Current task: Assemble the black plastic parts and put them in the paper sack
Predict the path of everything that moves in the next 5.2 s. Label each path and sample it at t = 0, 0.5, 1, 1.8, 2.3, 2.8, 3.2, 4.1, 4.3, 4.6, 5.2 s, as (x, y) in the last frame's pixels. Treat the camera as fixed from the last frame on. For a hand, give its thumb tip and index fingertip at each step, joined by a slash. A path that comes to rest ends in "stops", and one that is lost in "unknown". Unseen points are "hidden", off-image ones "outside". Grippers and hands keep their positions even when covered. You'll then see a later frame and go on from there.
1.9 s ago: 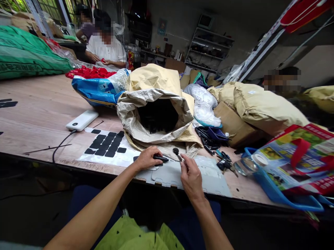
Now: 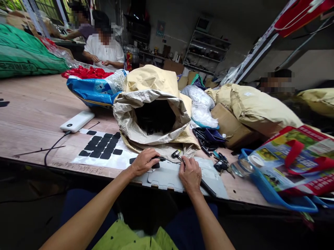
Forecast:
small hammer with black handle: (194, 174) (194, 175) (194, 174) (195, 175) (195, 175) (195, 174) (179, 177) (192, 174) stops
black plastic part: hidden hidden hidden hidden (161, 140) (161, 160) stops
left hand: (155, 160)/(156, 159) (150, 217)/(150, 213) (147, 204)/(146, 201) (143, 118)/(142, 115) (157, 141)/(156, 140) (155, 162)/(155, 159) stops
right hand: (179, 164)/(178, 158) (179, 164)/(178, 158) (179, 164)/(178, 158) (179, 164)/(178, 158) (179, 164)/(178, 158) (180, 163)/(178, 158) (167, 164)/(163, 156) (179, 159)/(177, 153) (180, 161)/(178, 156) stops

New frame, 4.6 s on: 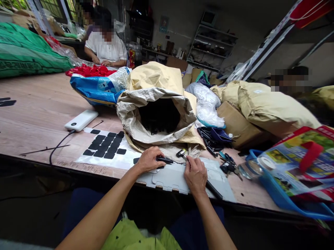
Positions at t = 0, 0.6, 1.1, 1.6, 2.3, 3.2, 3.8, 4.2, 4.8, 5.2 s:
small hammer with black handle: (200, 175) (200, 175) (200, 175) (200, 175) (200, 175) (200, 175) (200, 174) (200, 174) (197, 176) (182, 181)
black plastic part: (165, 160) (166, 160) (163, 226) hidden hidden hidden hidden hidden hidden hidden
left hand: (160, 164)/(159, 159) (160, 162)/(159, 161) (157, 230)/(158, 224) unknown
right hand: (184, 163)/(182, 157) (184, 163)/(182, 157) (184, 163)/(182, 157) (184, 163)/(182, 157) (184, 163)/(183, 157) (184, 163)/(183, 157) (184, 163)/(183, 157) (184, 163)/(183, 157) (183, 160)/(180, 153) (170, 165)/(166, 157)

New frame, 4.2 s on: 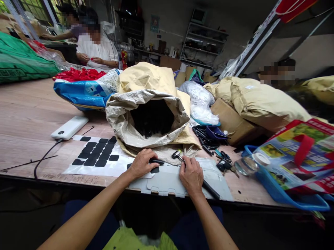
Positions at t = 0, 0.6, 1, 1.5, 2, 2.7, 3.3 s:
small hammer with black handle: (196, 175) (192, 177) (177, 185) (187, 180) (196, 174) stops
right hand: (179, 164)/(178, 158) (178, 162)/(175, 155) (164, 169)/(160, 161) (173, 167)/(170, 159) (180, 162)/(177, 158) (178, 160)/(178, 157) (178, 160)/(178, 157)

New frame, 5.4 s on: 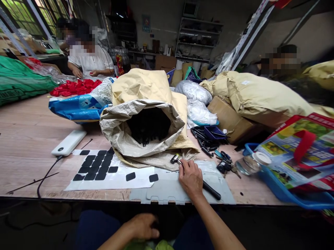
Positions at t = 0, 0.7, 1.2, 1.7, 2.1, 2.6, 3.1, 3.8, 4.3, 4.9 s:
small hammer with black handle: (196, 178) (197, 178) (195, 178) (195, 182) (180, 186) (182, 191) (194, 172) stops
black plastic part: hidden hidden (158, 168) (158, 169) (157, 168) (156, 168) (159, 168) outside hidden hidden
left hand: (154, 242)/(156, 228) (141, 140)/(137, 141) (152, 172)/(152, 169) (151, 172)/(151, 168) (152, 172)/(152, 168) (152, 172)/(152, 168) (152, 170)/(151, 169) outside/(157, 243) unknown
right hand: (177, 167)/(177, 162) (177, 167)/(177, 162) (177, 167)/(177, 162) (177, 168)/(175, 162) (162, 171)/(159, 162) (165, 173)/(161, 166) (176, 160)/(174, 157) stops

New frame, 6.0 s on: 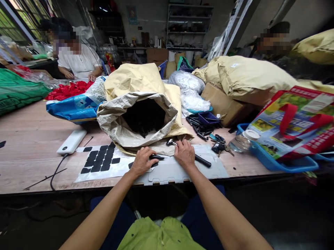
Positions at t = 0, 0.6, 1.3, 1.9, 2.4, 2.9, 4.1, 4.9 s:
small hammer with black handle: (189, 153) (185, 162) (175, 172) (194, 160) stops
left hand: (153, 160)/(152, 155) (152, 160)/(150, 155) (152, 160)/(149, 157) (149, 160)/(150, 156) (150, 157)/(150, 155) (146, 154)/(148, 154) unknown
right hand: (172, 147)/(172, 145) (171, 151)/(168, 146) (160, 160)/(156, 152) (178, 150)/(176, 144) stops

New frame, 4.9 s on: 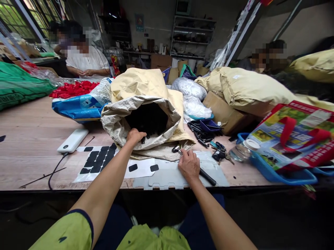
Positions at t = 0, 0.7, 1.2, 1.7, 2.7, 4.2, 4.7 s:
small hammer with black handle: (195, 166) (194, 166) (188, 171) (175, 177) (189, 163) stops
black plastic part: (144, 139) (154, 161) (154, 162) (154, 162) (154, 161) (176, 219) hidden
left hand: (140, 135)/(136, 136) (151, 165)/(151, 159) (151, 166)/(151, 161) (150, 165)/(152, 160) (150, 166)/(152, 161) (163, 220)/(166, 211) (153, 230)/(154, 221)
right hand: (178, 157)/(177, 151) (178, 157)/(176, 151) (175, 159)/(171, 151) (161, 166)/(157, 158) (174, 155)/(171, 150) stops

